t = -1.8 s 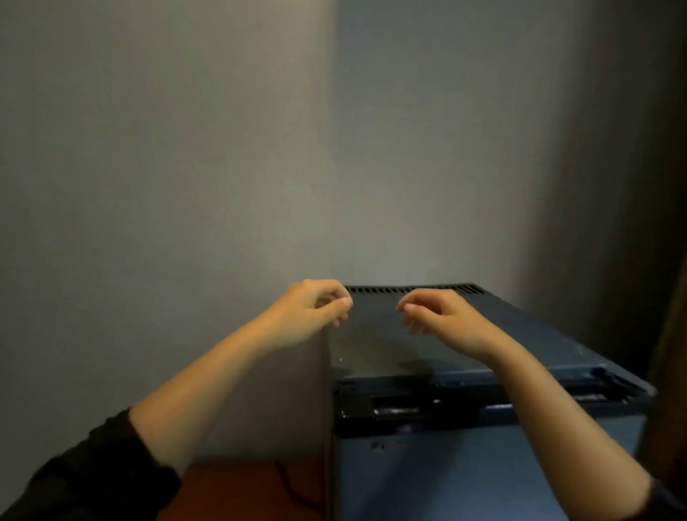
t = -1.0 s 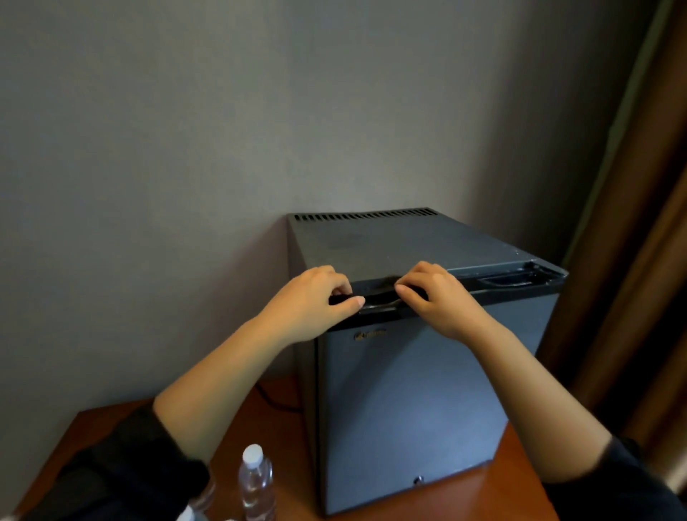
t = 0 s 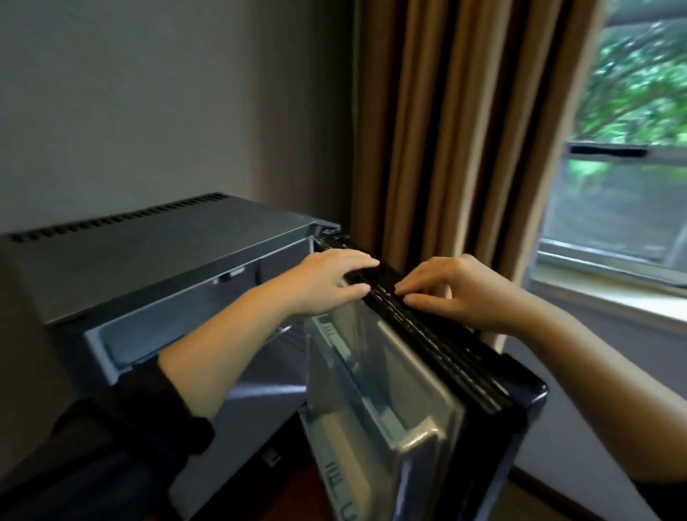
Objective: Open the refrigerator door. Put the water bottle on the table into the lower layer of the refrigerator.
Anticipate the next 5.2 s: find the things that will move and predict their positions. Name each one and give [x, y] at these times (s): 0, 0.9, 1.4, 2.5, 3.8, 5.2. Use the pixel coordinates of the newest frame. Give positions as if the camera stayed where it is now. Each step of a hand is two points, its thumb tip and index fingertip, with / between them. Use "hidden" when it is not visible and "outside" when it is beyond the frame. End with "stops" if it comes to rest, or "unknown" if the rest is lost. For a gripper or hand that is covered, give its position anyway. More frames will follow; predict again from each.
mini refrigerator door: [413, 403] [425, 333] [420, 320] [343, 330] stops
clear water bottle with pale label: hidden hidden hidden outside outside [256, 463]
left hand: [372, 284]/[382, 258] [437, 250]/[432, 224] [428, 233]/[420, 221] [122, 503]/[107, 500] outside [254, 475]/[231, 456]
right hand: [400, 299]/[390, 293] [453, 236]/[456, 227] [443, 226]/[443, 216] [213, 438]/[202, 439] outside [238, 467]/[225, 427]

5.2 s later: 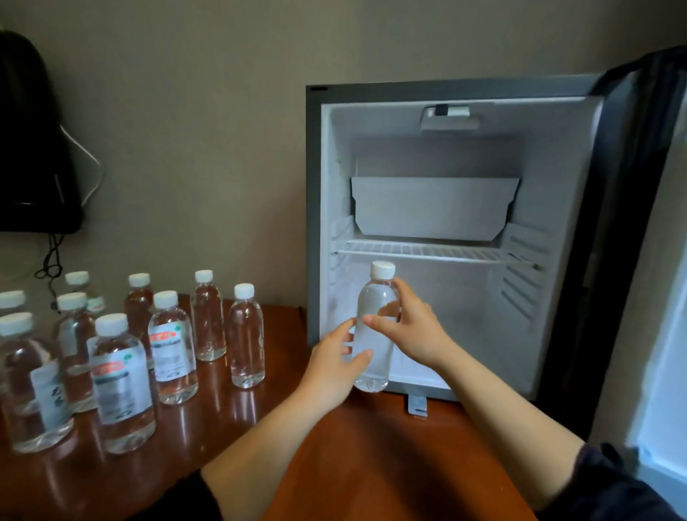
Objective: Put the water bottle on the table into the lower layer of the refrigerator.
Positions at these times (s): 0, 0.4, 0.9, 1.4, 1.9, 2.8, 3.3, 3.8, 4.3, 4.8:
clear water bottle with pale label: [376, 328] [373, 307] [366, 288] [365, 283] stops
water bottle with red and white label: [121, 387] [121, 387] [121, 387] [121, 387] [121, 387] [121, 387] [120, 381] [220, 377] [357, 342] [376, 314]
left hand: [371, 348]/[367, 316] [374, 336]/[357, 305] [373, 318]/[354, 291] [373, 315]/[353, 291] [353, 335]/[352, 318] [118, 414]/[83, 370] [146, 396]/[127, 373] [240, 394]/[227, 366] [375, 361]/[364, 333] [377, 327]/[363, 303]
right hand: [361, 316]/[376, 282] [362, 304]/[375, 280] [358, 281]/[376, 262] [358, 282]/[376, 265] [352, 309]/[356, 298] [107, 354]/[121, 308] [92, 339]/[103, 320] [199, 349]/[208, 304] [349, 328]/[351, 301] [365, 303]/[372, 283]

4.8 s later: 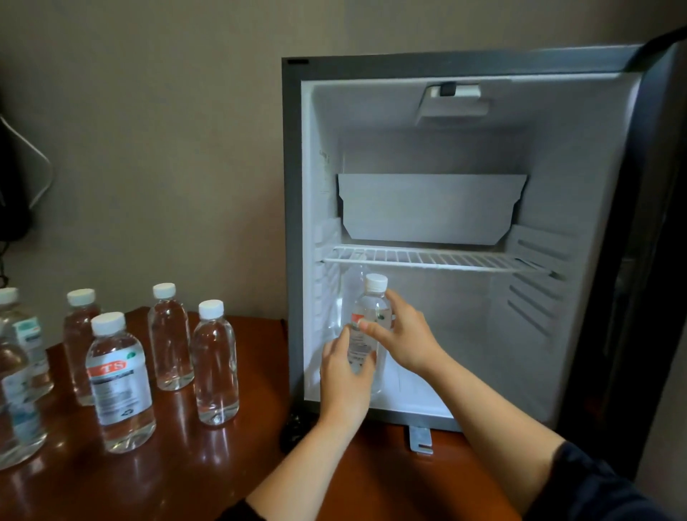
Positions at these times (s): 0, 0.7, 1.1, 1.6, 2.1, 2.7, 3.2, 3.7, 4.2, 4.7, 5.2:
clear water bottle with white cap: [215, 365] [215, 365] [215, 365] [215, 365] [215, 365] [211, 362] [235, 402] [365, 364] [408, 342] [396, 315] [386, 299]
water bottle with red and white label: [370, 333] [353, 307] stops
left hand: [372, 349]/[355, 320] [362, 339]/[340, 310] [359, 339]/[338, 310] [311, 387]/[317, 371] [219, 390]/[199, 353] [231, 371]/[216, 346] [257, 414]/[244, 388] [394, 385]/[370, 351] [415, 350]/[389, 323] [401, 341]/[378, 308] [398, 333]/[373, 308]
right hand: [357, 321]/[366, 296] [343, 297]/[361, 269] [347, 310]/[360, 296] [318, 344]/[321, 339] [211, 338]/[213, 314] [196, 320]/[202, 304] [221, 358]/[229, 339] [355, 351]/[357, 313] [396, 329]/[404, 295] [386, 302]/[406, 270] [377, 289]/[394, 269]

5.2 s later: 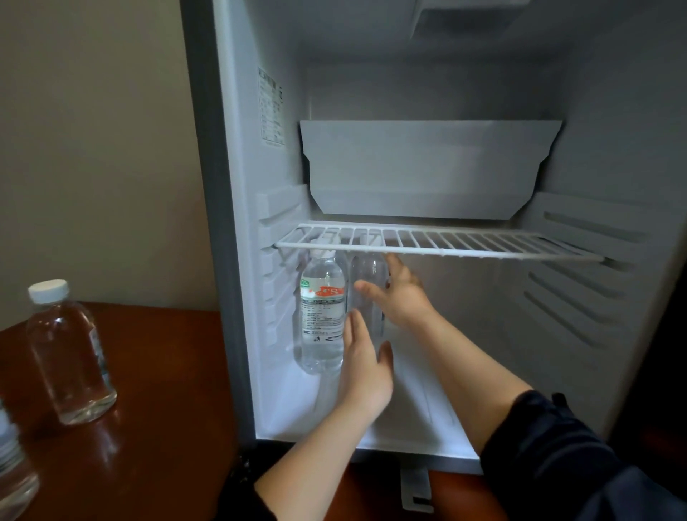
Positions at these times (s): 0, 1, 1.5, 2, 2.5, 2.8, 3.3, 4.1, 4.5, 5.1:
water bottle with red and white label: [13, 467] [13, 467] [13, 467] [13, 467] outside outside [108, 494] [377, 367] [378, 336] [367, 307]
left hand: [384, 337]/[352, 304] [335, 427]/[335, 408] outside outside outside outside outside/[113, 457] [377, 386]/[363, 331] [386, 382]/[353, 326] [390, 363]/[351, 311]
right hand: [356, 280]/[379, 252] [343, 361]/[345, 371] [92, 464]/[104, 452] outside outside outside outside/[34, 427] [357, 348]/[363, 313] [358, 317]/[375, 287] [352, 290]/[375, 254]

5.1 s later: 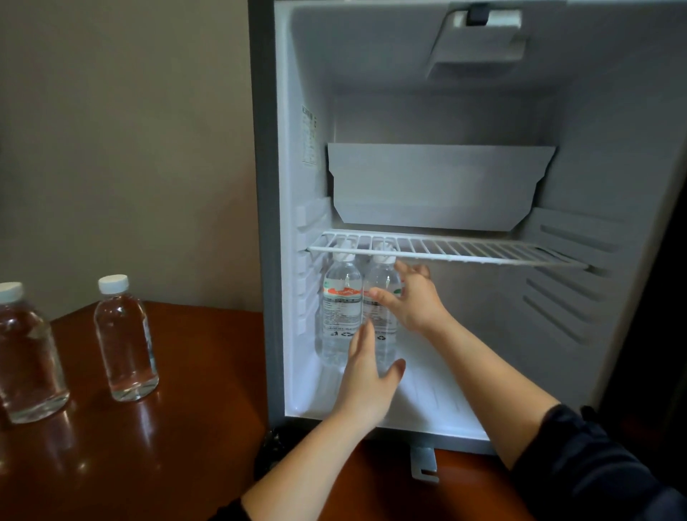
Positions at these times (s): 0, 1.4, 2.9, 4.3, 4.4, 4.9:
water bottle with pale blue label: outside outside outside [411, 371] [430, 364] [454, 336]
left hand: [402, 354]/[367, 309] outside/[35, 487] outside [426, 385]/[397, 336] [432, 383]/[403, 333] [458, 377]/[427, 327]
right hand: [369, 290]/[390, 260] [83, 492]/[105, 476] outside [399, 350]/[407, 301] [417, 345]/[427, 295] [438, 321]/[447, 290]

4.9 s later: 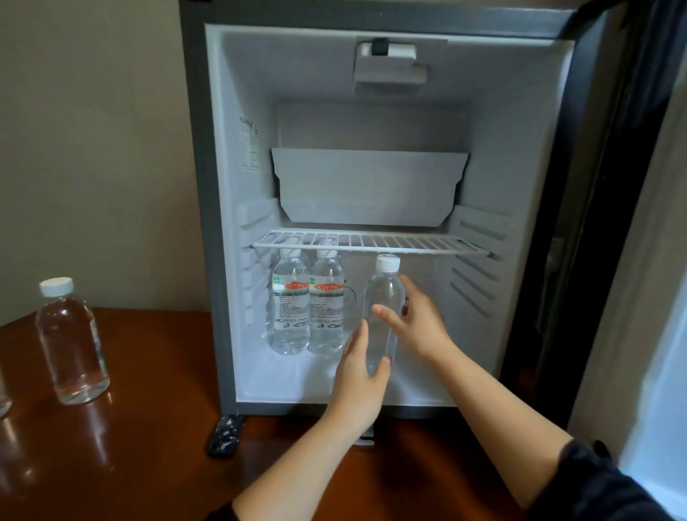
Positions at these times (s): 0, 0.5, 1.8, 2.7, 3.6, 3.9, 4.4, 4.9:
water bottle with pale blue label: [383, 317] [367, 294] [356, 291] stops
clear water bottle with white cap: [71, 342] [71, 342] [71, 342] [71, 342] [70, 341] [57, 359] [25, 451] [176, 482]
left hand: [389, 353]/[364, 312] [382, 330]/[355, 299] [303, 384]/[305, 369] outside [93, 340]/[71, 329] [82, 357]/[58, 348] [63, 450]/[35, 420] [191, 513]/[182, 439]
right hand: [372, 306]/[381, 279] [358, 282]/[371, 257] [315, 336]/[310, 336] [15, 374]/[27, 341] [42, 297]/[53, 275] [23, 311]/[38, 285] outside [129, 469]/[146, 433]

